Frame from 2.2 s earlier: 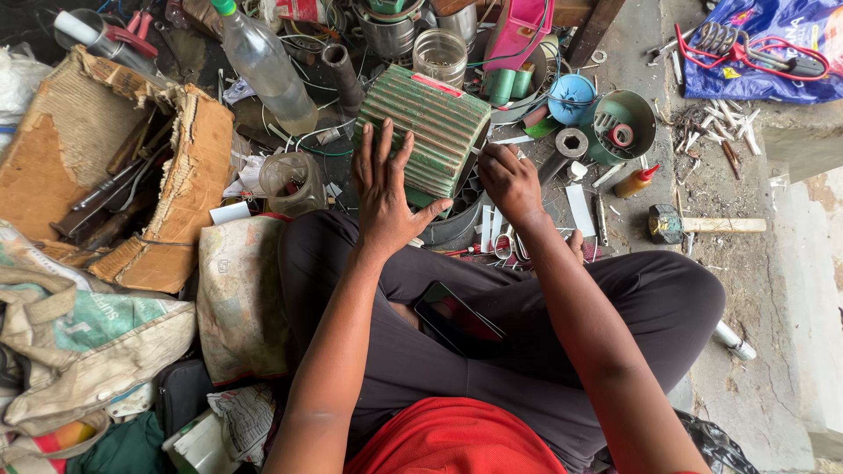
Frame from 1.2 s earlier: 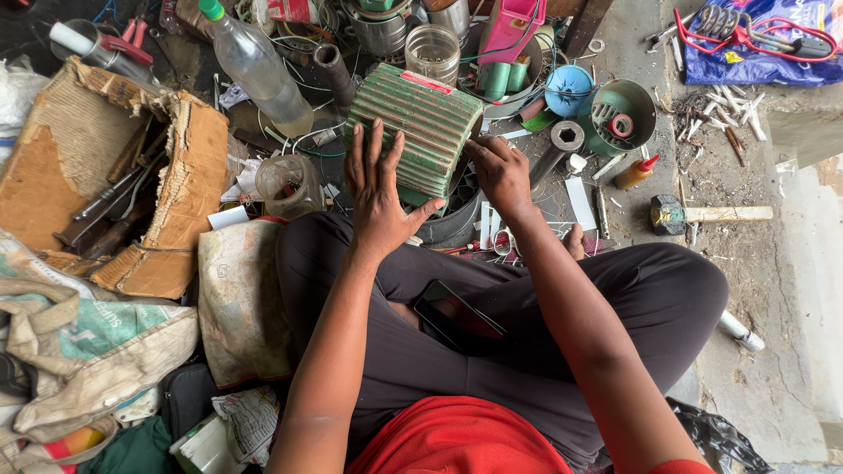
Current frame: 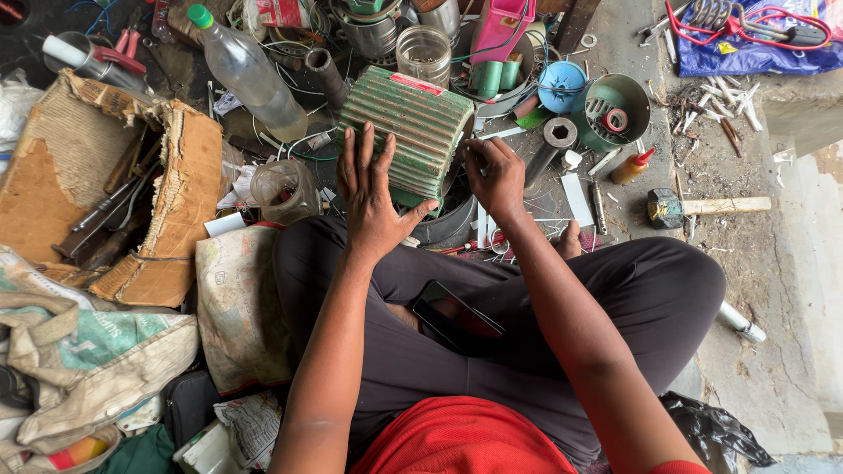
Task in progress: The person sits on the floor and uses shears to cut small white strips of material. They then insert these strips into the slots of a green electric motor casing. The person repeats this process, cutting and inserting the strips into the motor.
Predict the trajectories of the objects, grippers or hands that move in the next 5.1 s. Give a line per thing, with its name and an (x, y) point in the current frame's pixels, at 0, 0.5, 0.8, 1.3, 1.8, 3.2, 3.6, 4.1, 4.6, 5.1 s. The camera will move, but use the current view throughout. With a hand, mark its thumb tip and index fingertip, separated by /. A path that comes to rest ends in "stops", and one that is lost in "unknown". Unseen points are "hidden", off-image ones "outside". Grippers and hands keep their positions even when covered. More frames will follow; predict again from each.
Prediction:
green ribbed motor casing: (408, 132) (407, 132) (410, 132) (408, 128) (411, 135) (378, 156) (402, 120) (413, 112) (423, 110) (414, 105)
white insulation strip: (482, 226) (482, 226) (484, 212) (496, 186) (515, 148) (469, 111) (489, 69) (519, 66) (566, 192) (530, 245)
left hand: (440, 206)/(389, 137) (450, 208)/(388, 137) (443, 184)/(391, 138) (435, 182)/(385, 130) (399, 31)/(367, 62) (274, 156)/(307, 168) (307, 125)/(347, 137) (323, 85)/(343, 111) (391, 85)/(380, 65) (484, 167)/(484, 151)
right hand: (464, 154)/(467, 144) (506, 160)/(508, 156) (478, 228)/(499, 217) (473, 230)/(496, 216) (501, 156)/(495, 153) (446, 119)/(451, 102) (469, 100)/(473, 77) (480, 99)/(492, 83) (529, 154)/(521, 154) (497, 177)/(500, 166)

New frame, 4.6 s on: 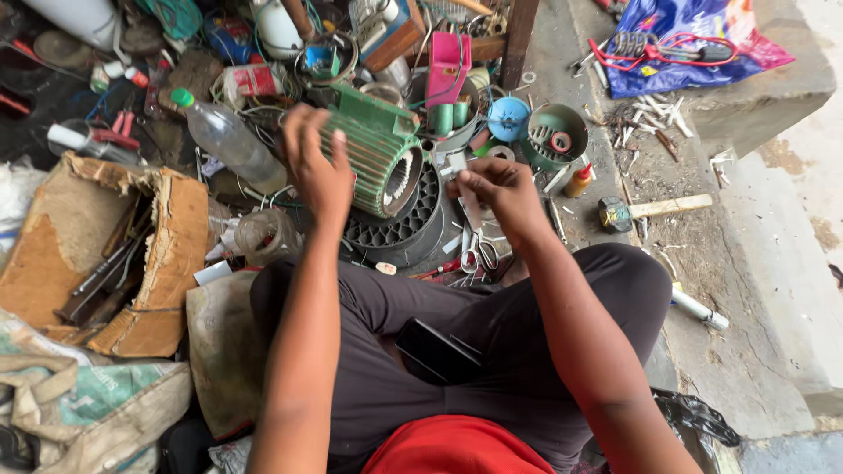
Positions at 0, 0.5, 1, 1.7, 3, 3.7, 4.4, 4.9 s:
white insulation strip: (468, 198) (432, 222) (435, 232) (449, 247) (456, 228) (456, 224) (453, 247) (452, 236)
left hand: (336, 131)/(324, 116) (416, 189)/(416, 176) (424, 197)/(425, 187) (426, 206)/(429, 192) (435, 212)/(435, 201) (433, 200)/(436, 193) (435, 218)/(434, 213) (432, 216)/(434, 212)
right hand: (465, 176)/(460, 177) (431, 197)/(435, 188) (438, 200)/(437, 193) (446, 208)/(441, 199) (448, 205)/(451, 199) (450, 193)/(450, 194) (441, 220)/(443, 212) (447, 212)/(448, 211)

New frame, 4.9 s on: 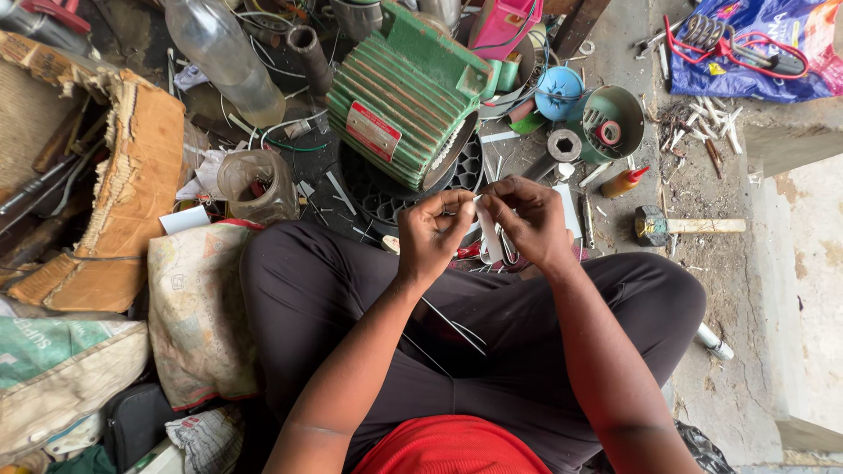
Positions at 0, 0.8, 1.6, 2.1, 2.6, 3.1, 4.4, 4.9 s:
white insulation strip: (489, 230) (484, 233) (437, 206) (492, 211) (465, 246) (471, 241) (479, 239) (485, 259)
left hand: (472, 205)/(474, 199) (472, 207)/(475, 196) (405, 196)/(401, 193) (471, 223)/(470, 203) (471, 212)/(475, 200) (467, 210)/(465, 200) (466, 214)/(468, 208) (468, 221)/(469, 214)
right hand: (486, 201)/(487, 199) (486, 206)/(488, 204) (470, 216)/(466, 210) (523, 180)/(526, 176) (482, 212)/(481, 204) (477, 212)/(479, 205) (478, 217)/(477, 207) (477, 220)/(482, 216)

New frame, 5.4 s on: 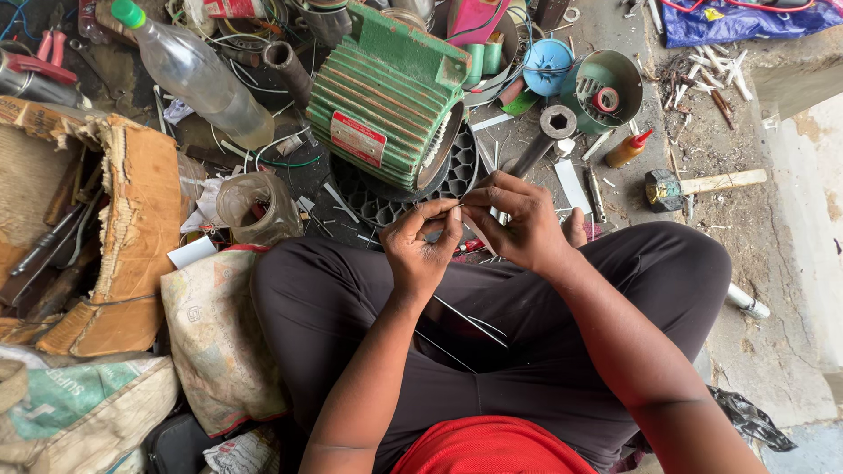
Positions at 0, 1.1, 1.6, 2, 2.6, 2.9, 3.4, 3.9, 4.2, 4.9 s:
green ribbed motor casing: (390, 104) (390, 104) (390, 104) (390, 104) (390, 104) (390, 104) (398, 110) (380, 137) (368, 138) (372, 142)
white insulation strip: (477, 230) (451, 203) (446, 211) (451, 216) (451, 209) (445, 208) (429, 178) (416, 183) stops
left hand: (458, 211)/(452, 199) (447, 212)/(449, 201) (446, 215)/(443, 215) (449, 220)/(446, 205) (447, 215)/(443, 205) (444, 206)/(434, 192) (476, 69)/(448, 17) (432, 150)/(381, 111) (415, 180)/(361, 149) (424, 168)/(374, 132)
right hand: (465, 214)/(465, 202) (454, 220)/(456, 198) (469, 227)/(451, 208) (464, 226)/(457, 207) (459, 220)/(457, 201) (453, 218)/(449, 205) (433, 174)/(433, 173) (424, 188)/(424, 183) (421, 195)/(423, 186) (425, 203)/(423, 193)

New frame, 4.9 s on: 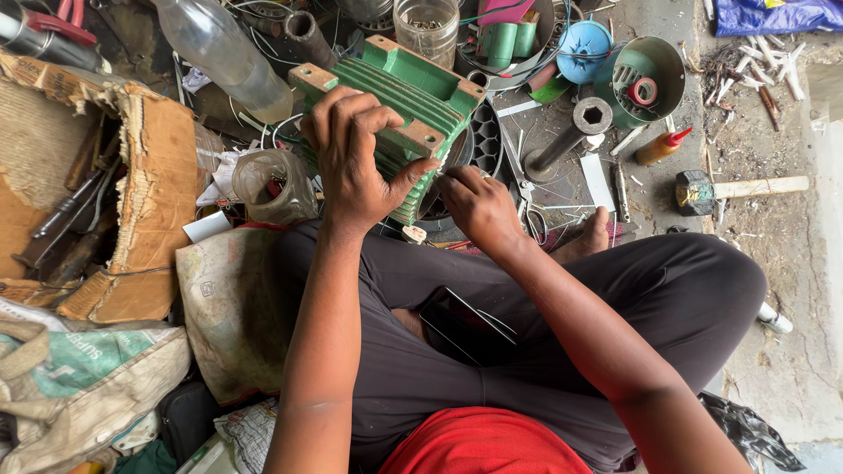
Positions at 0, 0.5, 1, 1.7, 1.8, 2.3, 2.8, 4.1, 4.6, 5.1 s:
right hand: (442, 192)/(440, 182) (442, 194)/(439, 183) (442, 192)/(444, 182) (446, 194)/(452, 190) (448, 195)/(451, 188) (440, 190)/(442, 185) (438, 189)/(443, 184) (441, 189)/(443, 178) (440, 185)/(442, 176) (463, 178)/(464, 174)

